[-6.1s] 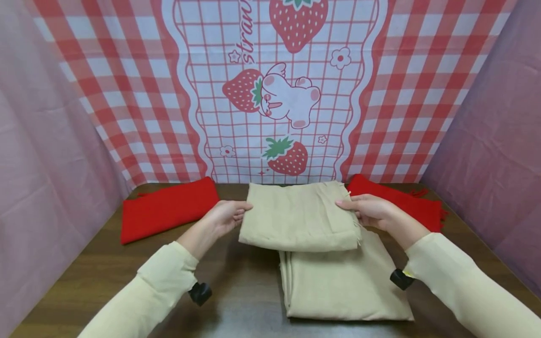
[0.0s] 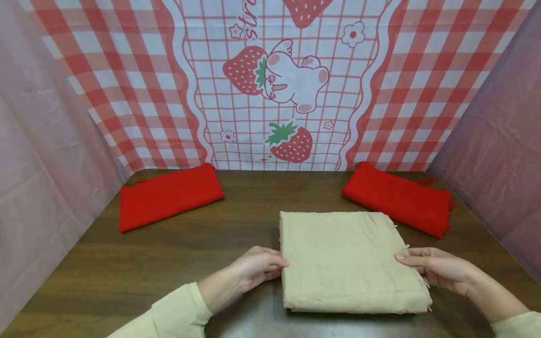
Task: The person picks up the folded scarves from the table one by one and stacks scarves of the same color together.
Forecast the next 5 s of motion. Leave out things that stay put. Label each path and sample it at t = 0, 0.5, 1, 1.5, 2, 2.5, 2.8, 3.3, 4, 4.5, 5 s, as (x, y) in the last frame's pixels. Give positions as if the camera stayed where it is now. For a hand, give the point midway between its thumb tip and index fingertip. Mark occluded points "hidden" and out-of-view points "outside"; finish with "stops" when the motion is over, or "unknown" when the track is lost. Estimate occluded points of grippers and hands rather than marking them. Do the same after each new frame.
beige folded scarf: (348, 261) (349, 261) (348, 261) (348, 261) (348, 261) (348, 261) (348, 260) (350, 260) (357, 263) (372, 266) (384, 269)
red folded scarf: (170, 196) (170, 196) (170, 196) (170, 196) (170, 196) (170, 196) (170, 196) (170, 196) (170, 196) (173, 194) (185, 197)
left hand: (293, 258) (292, 263) (288, 265) (287, 261) (284, 261) (279, 257) (270, 247) (218, 193) (180, 188) (181, 195) (195, 200)

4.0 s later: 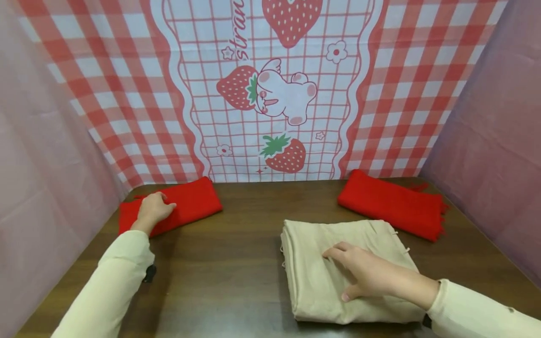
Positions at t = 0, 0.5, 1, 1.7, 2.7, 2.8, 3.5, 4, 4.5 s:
beige folded scarf: (353, 269) (367, 271) (379, 274) (388, 275) (402, 279) (404, 279) (409, 281) (411, 282) (414, 282)
red folded scarf: (172, 206) (170, 207) (183, 210) (206, 218) (224, 218) (227, 218) (240, 215) (247, 214) (246, 214)
left hand: (178, 202) (179, 209) (193, 214) (216, 220) (233, 220) (235, 219) (248, 217) (254, 215) (247, 216)
right hand: (335, 276) (351, 279) (361, 279) (368, 281) (382, 285) (384, 286) (390, 289) (392, 290) (376, 283)

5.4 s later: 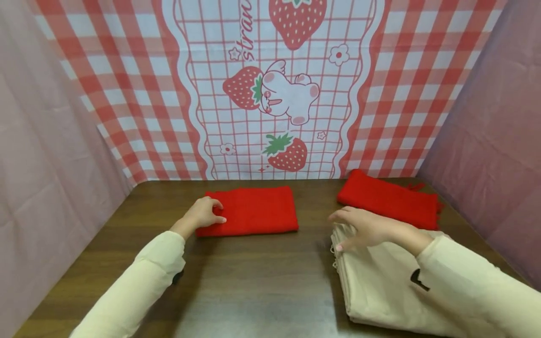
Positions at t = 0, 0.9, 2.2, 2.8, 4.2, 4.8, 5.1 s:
left hand: (230, 213) (213, 214) (221, 205) (217, 208) (213, 200) stops
right hand: (336, 235) (299, 186) (291, 203) stops

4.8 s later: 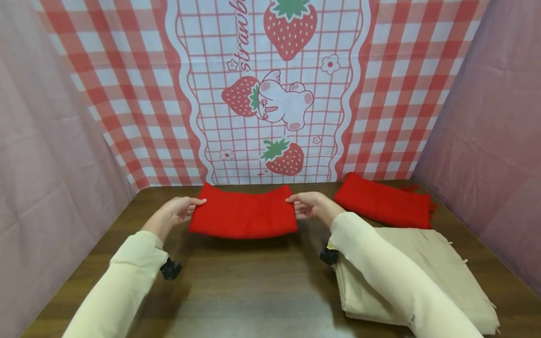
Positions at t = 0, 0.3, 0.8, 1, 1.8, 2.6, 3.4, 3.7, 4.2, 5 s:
red folded scarf: (243, 214) (245, 214) (245, 213) (245, 214) (246, 218) (245, 224) (248, 230) (247, 232) (244, 235) (248, 247)
left hand: (212, 200) (213, 201) (212, 202) (212, 203) (210, 208) (209, 211) (209, 216) (207, 216) (202, 219) (202, 227)
right hand: (290, 202) (290, 202) (291, 199) (291, 198) (292, 202) (294, 209) (298, 214) (300, 213) (298, 215) (303, 229)

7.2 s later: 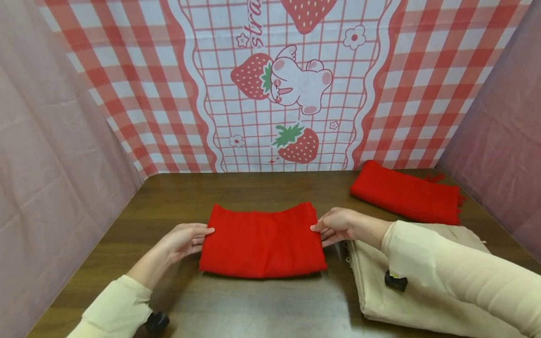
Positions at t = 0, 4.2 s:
left hand: (220, 228) (241, 245)
right hand: (315, 230) (386, 187)

